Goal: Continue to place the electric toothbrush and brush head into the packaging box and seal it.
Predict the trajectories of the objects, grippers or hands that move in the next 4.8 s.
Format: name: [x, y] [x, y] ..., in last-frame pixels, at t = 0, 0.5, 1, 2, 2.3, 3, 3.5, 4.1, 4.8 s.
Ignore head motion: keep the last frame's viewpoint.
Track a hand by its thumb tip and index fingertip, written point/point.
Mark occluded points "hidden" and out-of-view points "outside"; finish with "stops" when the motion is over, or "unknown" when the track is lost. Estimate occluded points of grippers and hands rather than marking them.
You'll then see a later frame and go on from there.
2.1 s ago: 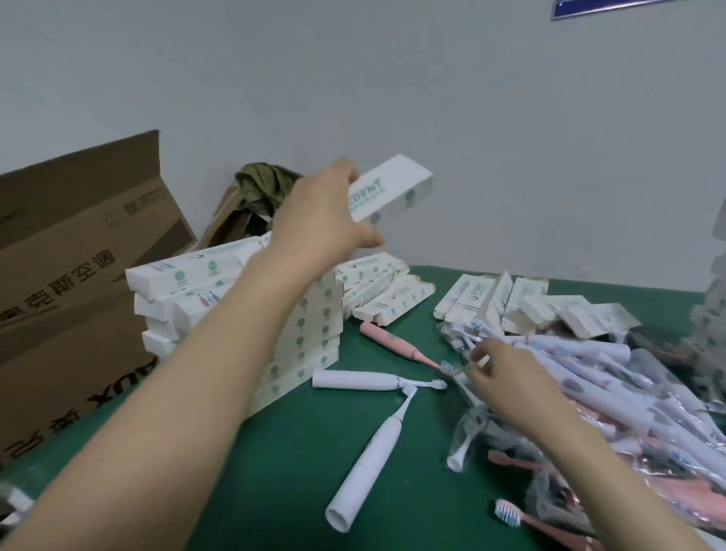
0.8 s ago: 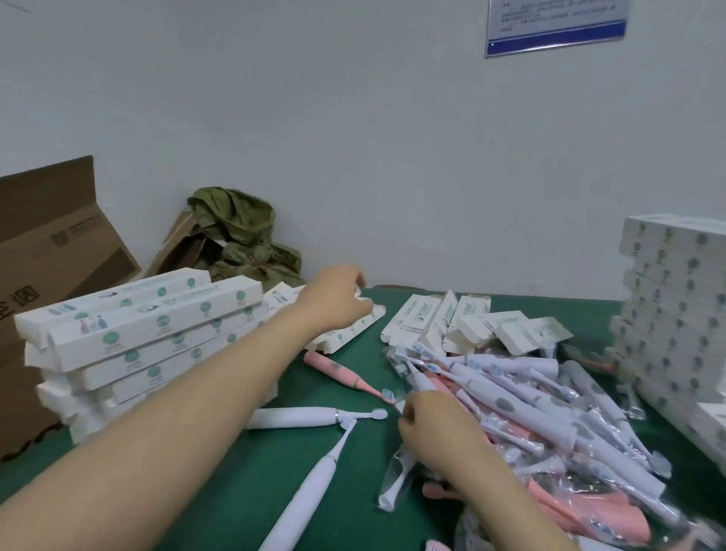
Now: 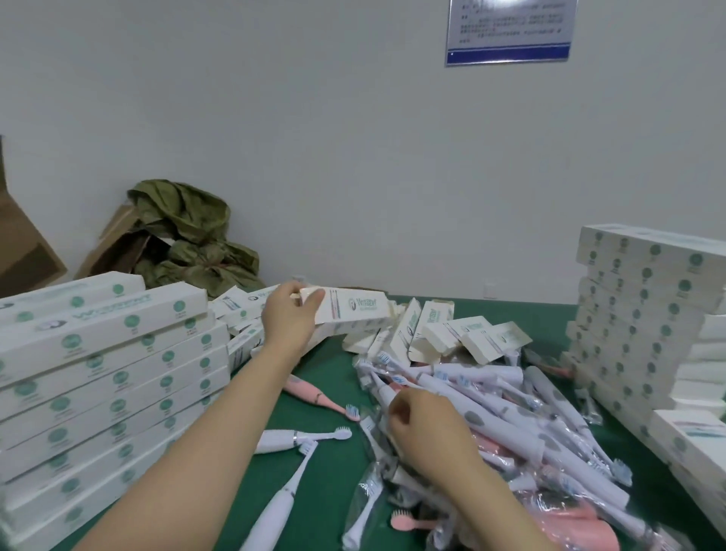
white Wisdent toothbrush box: [344, 308] [336, 305] [324, 321] [349, 337] [351, 334] [345, 290] [357, 316] [332, 349] [323, 338]
left hand: [316, 287]/[309, 290] [354, 325]/[337, 254] [364, 298]/[363, 242] [392, 344]/[383, 313] [390, 341]/[378, 307] [327, 318]/[319, 229] [298, 301]/[274, 284] [381, 319]/[368, 332] [378, 356]/[363, 299]
right hand: [397, 406]/[388, 412] [299, 347]/[315, 276] [341, 312]/[325, 260] [384, 291]/[361, 253] [380, 291]/[361, 248] [406, 294]/[406, 306] [410, 307]/[410, 316] [392, 279]/[371, 308] [386, 295]/[369, 311]

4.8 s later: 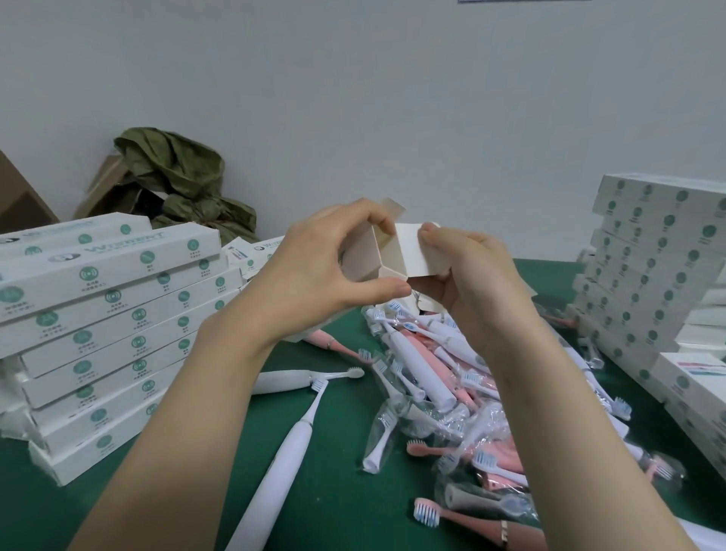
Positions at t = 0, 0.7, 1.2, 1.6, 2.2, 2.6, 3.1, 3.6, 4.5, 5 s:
white Wisdent toothbrush box: [357, 270] [299, 274] [297, 284] [313, 325] [319, 322] [310, 334] [311, 341] [341, 357] [311, 347] [312, 335]
white electric toothbrush: [280, 471] [293, 445] [476, 193] [443, 221] [371, 273] hidden hidden hidden hidden hidden
wrapped white brush head: [380, 440] [380, 440] [380, 440] [380, 440] [380, 440] [380, 440] [439, 273] [419, 280] hidden hidden
wrapped white brush head: hidden hidden hidden hidden hidden hidden [388, 388] [388, 388] [388, 388] [395, 352]
left hand: [416, 286]/[399, 232] [355, 236]/[345, 190] [358, 260]/[349, 225] [390, 294]/[390, 257] [394, 286]/[392, 250] [378, 277]/[365, 250] [386, 307]/[380, 271] [428, 337]/[418, 289] [394, 305]/[376, 260] [392, 294]/[373, 242]
right hand: [418, 231]/[402, 245] [312, 421]/[276, 411] [459, 213]/[469, 186] [432, 231]/[435, 221] [384, 262]/[378, 261] [396, 417]/[364, 387] [457, 289]/[459, 287] [422, 272]/[402, 267] [403, 319]/[401, 314] [403, 350]/[406, 352]

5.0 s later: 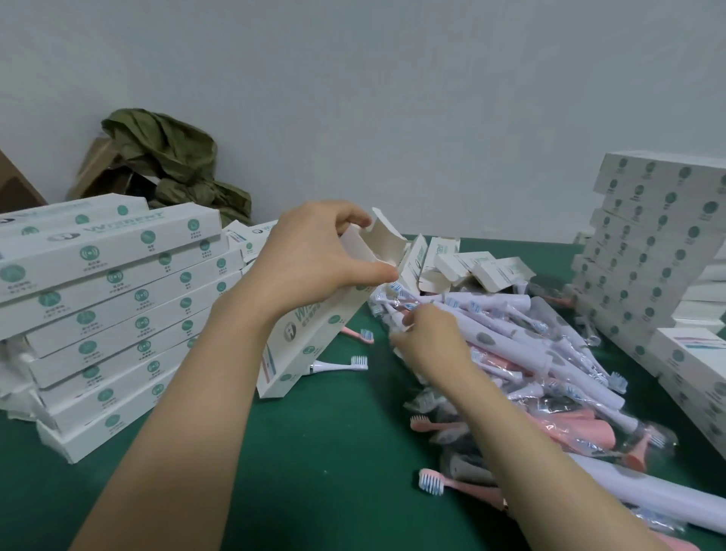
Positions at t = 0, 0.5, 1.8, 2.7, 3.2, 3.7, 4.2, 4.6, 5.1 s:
white Wisdent toothbrush box: [318, 312] [313, 313] [348, 325] [378, 311] [377, 320] [368, 324] [300, 203] [92, 182] [92, 219]
wrapped white brush head: [399, 329] [430, 276] [405, 258] hidden hidden hidden hidden hidden hidden
left hand: [398, 271]/[378, 219] [387, 259]/[358, 216] [422, 293]/[415, 245] [421, 224]/[409, 231] [425, 292]/[405, 271] [416, 274]/[400, 270] [349, 249]/[321, 200] [149, 224]/[121, 195] [140, 242]/[122, 217]
right hand: [406, 329]/[409, 331] [414, 257]/[404, 253] [395, 255]/[389, 270] [419, 207]/[413, 251] [427, 235]/[402, 232] [409, 244]/[399, 216] [464, 246]/[437, 254] [393, 302]/[384, 312] [387, 338]/[386, 346]

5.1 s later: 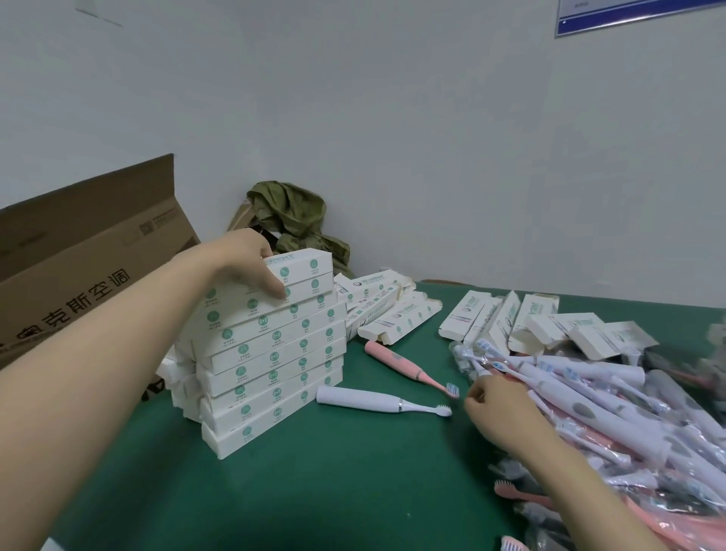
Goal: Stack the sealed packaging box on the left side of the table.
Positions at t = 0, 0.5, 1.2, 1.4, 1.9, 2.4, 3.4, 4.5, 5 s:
white Wisdent toothbrush box: [503, 320] [503, 320] [498, 311] [503, 305] [483, 316] [448, 300] [433, 320] [416, 320] [456, 315]
left hand: [282, 297]/[271, 278] [292, 299]/[274, 238] [495, 318]/[466, 331] [493, 319]/[482, 329] [427, 347]/[425, 331] [463, 300]/[425, 258] [467, 339]/[442, 297] [395, 286]/[351, 256] [379, 304]/[362, 284]
right hand: [473, 396]/[471, 404] [470, 396]/[469, 403] [511, 380]/[510, 383] [519, 387]/[513, 388] [508, 318]/[496, 331] [488, 303]/[449, 318] [446, 305]/[426, 277] [493, 313]/[487, 330] [527, 313]/[521, 324]

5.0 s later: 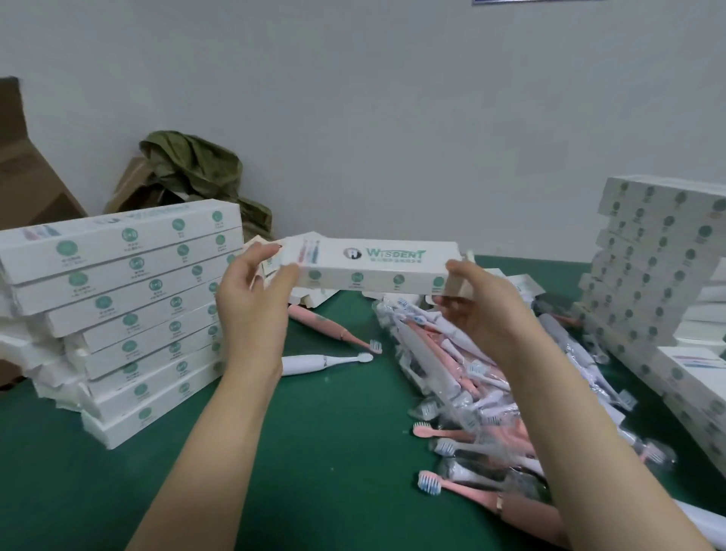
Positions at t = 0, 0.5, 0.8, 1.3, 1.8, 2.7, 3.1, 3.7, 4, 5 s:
white Wisdent toothbrush box: [377, 266] [368, 309] [361, 325] [356, 322] [332, 318] [255, 371] [242, 375] [270, 364] [286, 348] [310, 339]
white electric toothbrush: [424, 358] [424, 358] [424, 358] [424, 358] [424, 358] [442, 324] [458, 256] [407, 260] hidden hidden
left hand: [295, 259]/[275, 237] [395, 321]/[386, 239] [409, 292]/[403, 277] [390, 292]/[383, 247] [371, 290]/[366, 248] [345, 315]/[326, 280] [343, 317]/[316, 282] [370, 318]/[351, 279] [365, 299]/[350, 269] [385, 309]/[368, 271]
right hand: [444, 264]/[438, 275] [403, 240]/[408, 281] [416, 268]/[398, 274] [407, 271]/[385, 277] [435, 258]/[413, 277] [441, 319]/[445, 313] [516, 217]/[505, 212] [451, 218]/[463, 217] [355, 293]/[348, 296] [396, 255]/[385, 218]

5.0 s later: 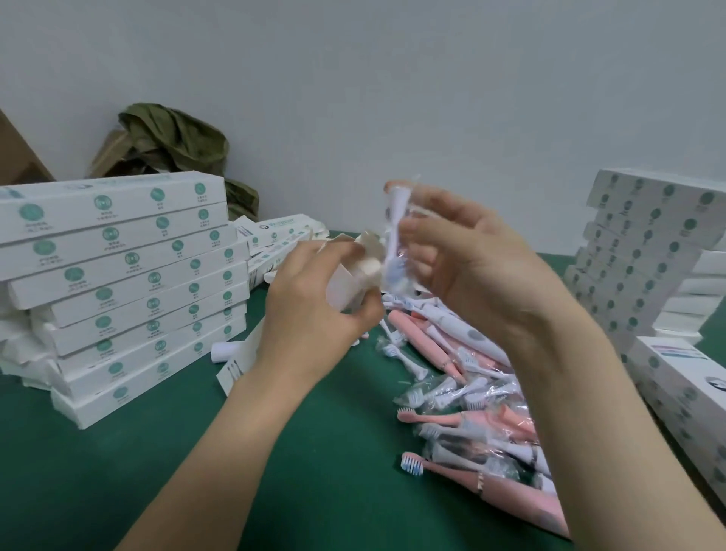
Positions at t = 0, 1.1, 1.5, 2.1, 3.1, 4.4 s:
white Wisdent toothbrush box: [295, 318] [306, 314] [302, 316] [288, 317] [289, 317] [325, 290]
wrapped white brush head: [396, 236] [384, 275] [377, 275] hidden hidden hidden
wrapped white brush head: [405, 359] [405, 359] [405, 359] [405, 359] [371, 241] [363, 273]
left hand: [373, 289]/[358, 251] [390, 308]/[360, 248] [389, 308]/[365, 252] [379, 303]/[353, 249] [374, 299]/[339, 242] [396, 304]/[344, 227]
right hand: [388, 231]/[378, 193] [382, 292]/[366, 215] [365, 254]/[371, 248] [375, 273]/[339, 273] [356, 242]/[364, 234] [391, 244]/[388, 233]

